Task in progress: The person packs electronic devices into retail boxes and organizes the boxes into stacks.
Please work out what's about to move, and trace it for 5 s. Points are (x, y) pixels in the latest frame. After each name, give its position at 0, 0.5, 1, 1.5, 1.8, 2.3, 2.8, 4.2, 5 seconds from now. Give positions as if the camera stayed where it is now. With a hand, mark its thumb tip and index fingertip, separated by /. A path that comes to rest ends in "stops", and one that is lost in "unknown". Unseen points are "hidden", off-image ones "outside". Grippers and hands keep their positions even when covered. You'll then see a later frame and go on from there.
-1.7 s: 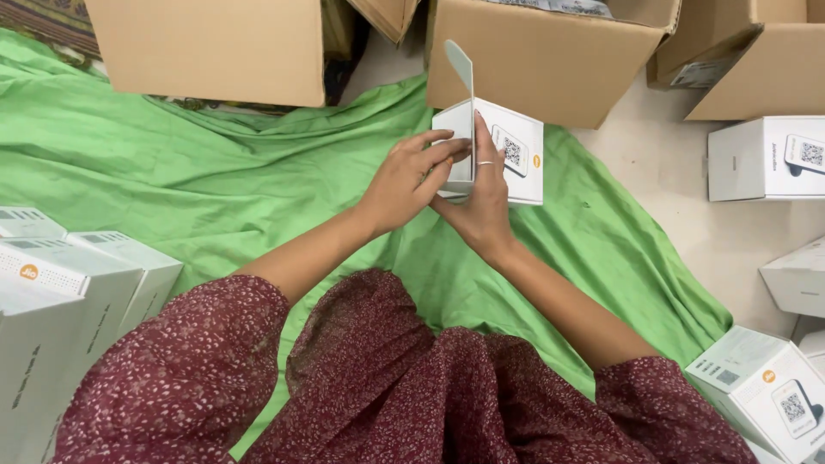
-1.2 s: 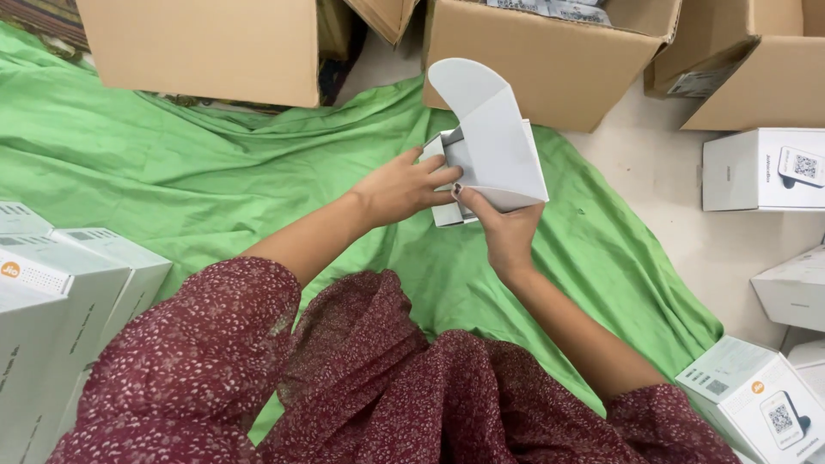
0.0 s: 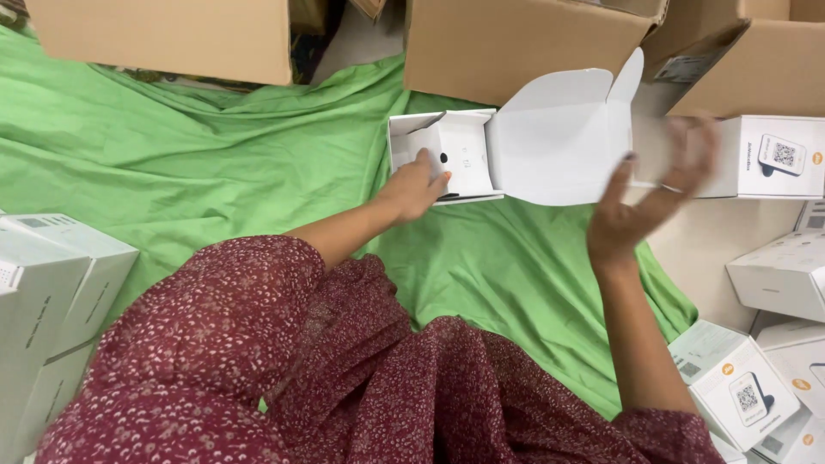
white retail box: (451, 156) (442, 153) (441, 152) (444, 147) (445, 140) (448, 140) (453, 141) (460, 128) (484, 143)
left hand: (448, 175)/(425, 163) (445, 173)/(425, 155) (451, 166)/(420, 154) (445, 152)/(430, 150) (423, 127)/(424, 142) (444, 138)/(439, 151) (449, 147)/(443, 149) (464, 78)/(455, 51) outside
right hand: (634, 154)/(672, 124) (488, 184)/(506, 140) (469, 194)/(471, 163) (455, 192)/(458, 153) (466, 179)/(460, 164) (468, 186)/(442, 167) (496, 157)/(519, 123) (510, 123)/(521, 85) outside

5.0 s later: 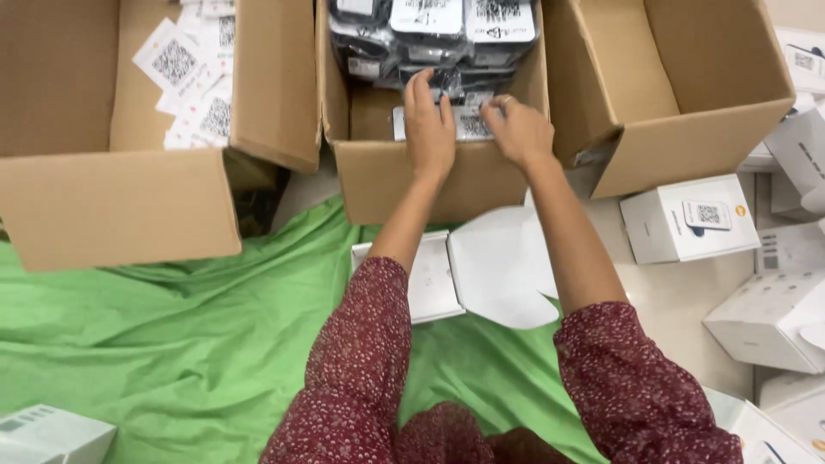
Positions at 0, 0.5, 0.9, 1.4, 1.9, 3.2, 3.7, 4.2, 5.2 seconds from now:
plastic-wrapped QR code device: (428, 19) (428, 19) (427, 18) (421, 27) (432, 135) (402, 281) (419, 277) (426, 287) (424, 238)
left hand: (448, 98)/(431, 70) (468, 55)/outside (454, 47)/outside (437, 40)/(402, 15) (419, 222)/(418, 169) (404, 243)/(380, 223) (405, 266)/(396, 230) (419, 311)/(406, 262) (405, 293)/(363, 205)
right hand: (483, 109)/(492, 108) (466, 112)/(482, 86) (461, 105)/(474, 94) (477, 92)/(481, 95) (480, 123)/(451, 119) (414, 248)/(400, 241) (414, 230)/(405, 234) (419, 224)/(418, 225) (440, 249)/(439, 233)

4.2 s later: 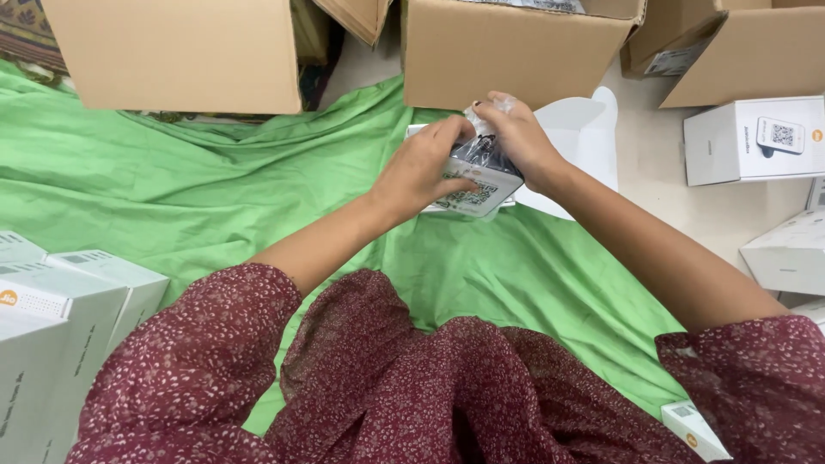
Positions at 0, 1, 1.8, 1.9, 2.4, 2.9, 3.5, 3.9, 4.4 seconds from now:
plastic-wrapped QR code device: (477, 178) (480, 128) (456, 172) (453, 172) (458, 169) (453, 175) (455, 171) (455, 165) (461, 159)
left hand: (473, 191)/(469, 134) (460, 173)/(427, 72) (420, 216)/(416, 130) (415, 219)/(414, 134) (430, 231)/(413, 136) (431, 238)/(417, 130) (422, 214)/(444, 143) (438, 218)/(442, 137) (419, 205)/(450, 144)
right hand: (480, 105)/(476, 110) (499, 133)/(498, 119) (474, 175)/(472, 168) (470, 175)/(472, 168) (459, 200)/(513, 151) (451, 208)/(445, 164) (453, 212)/(452, 152) (451, 218)/(455, 147) (468, 212)/(458, 148)

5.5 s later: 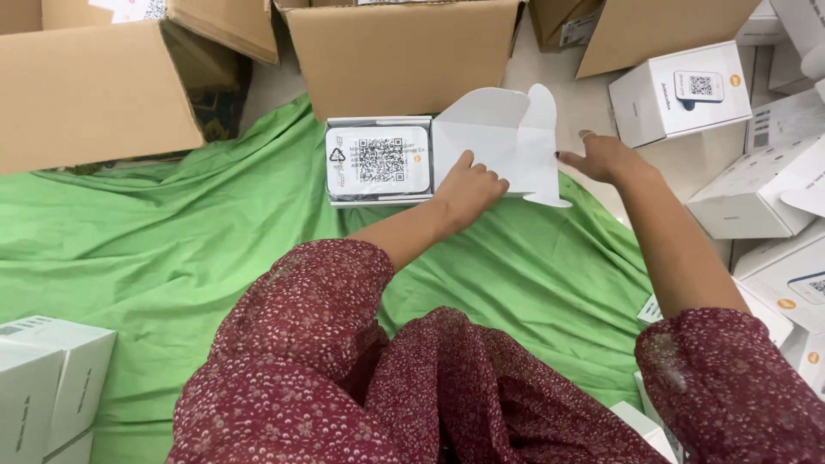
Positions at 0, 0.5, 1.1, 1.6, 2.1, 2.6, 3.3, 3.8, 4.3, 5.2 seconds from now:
white retail box: (385, 161) (374, 154) (378, 164) (365, 162) (369, 166) (375, 170) (370, 165) (377, 170) (387, 171) (388, 150)
left hand: (483, 198)/(493, 196) (392, 201)/(385, 187) (398, 181)/(352, 166) (352, 182)/(319, 150) (355, 189)/(321, 152) (357, 189)/(335, 161) (353, 175)/(326, 140) (357, 167)/(330, 121) (355, 147)/(347, 127) (381, 149)/(335, 95)
right hand: (560, 158)/(586, 131) (566, 49)/(529, 64) (444, 157)/(442, 149) (418, 196)/(424, 160) (403, 192)/(410, 163) (403, 199)/(410, 171) (410, 176)/(411, 149) (408, 168)/(421, 125) (437, 126)/(429, 116) (471, 112)/(444, 108)

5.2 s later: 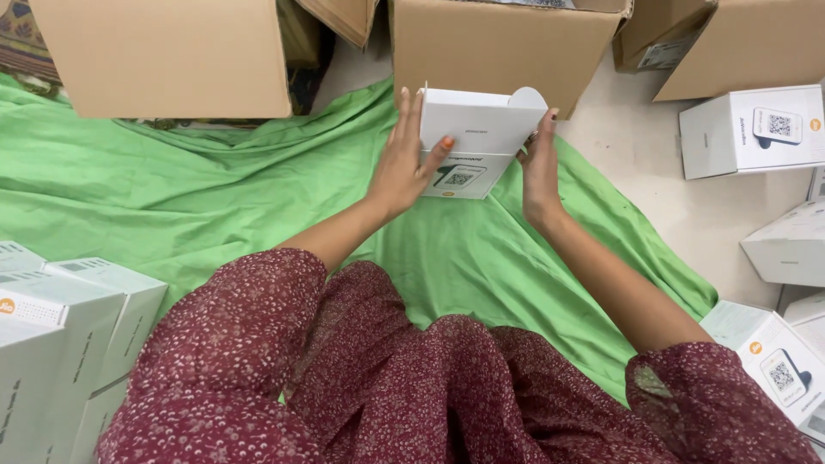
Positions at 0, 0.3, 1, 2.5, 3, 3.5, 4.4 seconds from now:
white retail box: (470, 148) (465, 149) (465, 150) (460, 145) (425, 74) (275, 136) (126, 221)
left hand: (454, 148)/(416, 90) (426, 137)/(411, 102) (426, 124)/(419, 105) (448, 180)/(458, 97) (366, 62)/(374, 71) (198, 174)/(223, 153) (175, 266)/(197, 269)
right hand: (545, 122)/(515, 115) (519, 135)/(506, 116) (510, 129)/(507, 111) (457, 177)/(491, 91) (473, 112)/(475, 89) (337, 157)/(331, 109) (187, 214)/(150, 177)

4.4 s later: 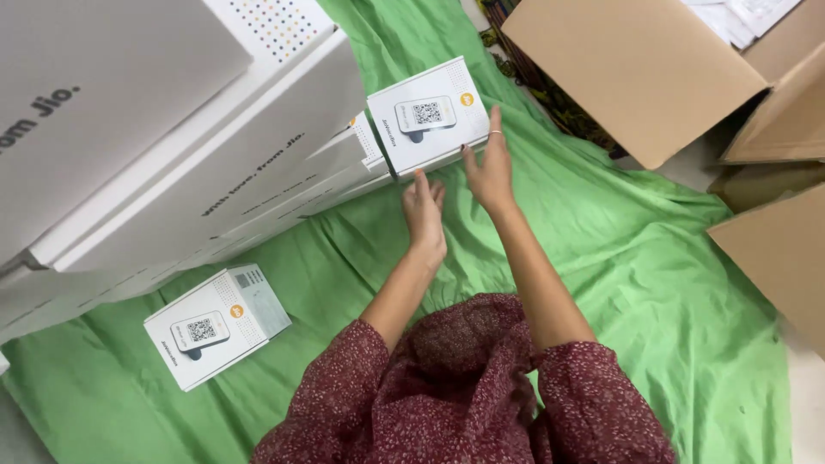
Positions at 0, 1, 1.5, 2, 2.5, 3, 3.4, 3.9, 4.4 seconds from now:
white retail box: (428, 116) (403, 111) stops
left hand: (415, 175)/(406, 183) outside outside outside outside outside outside outside outside
right hand: (464, 151)/(483, 108) outside outside outside outside outside outside outside outside

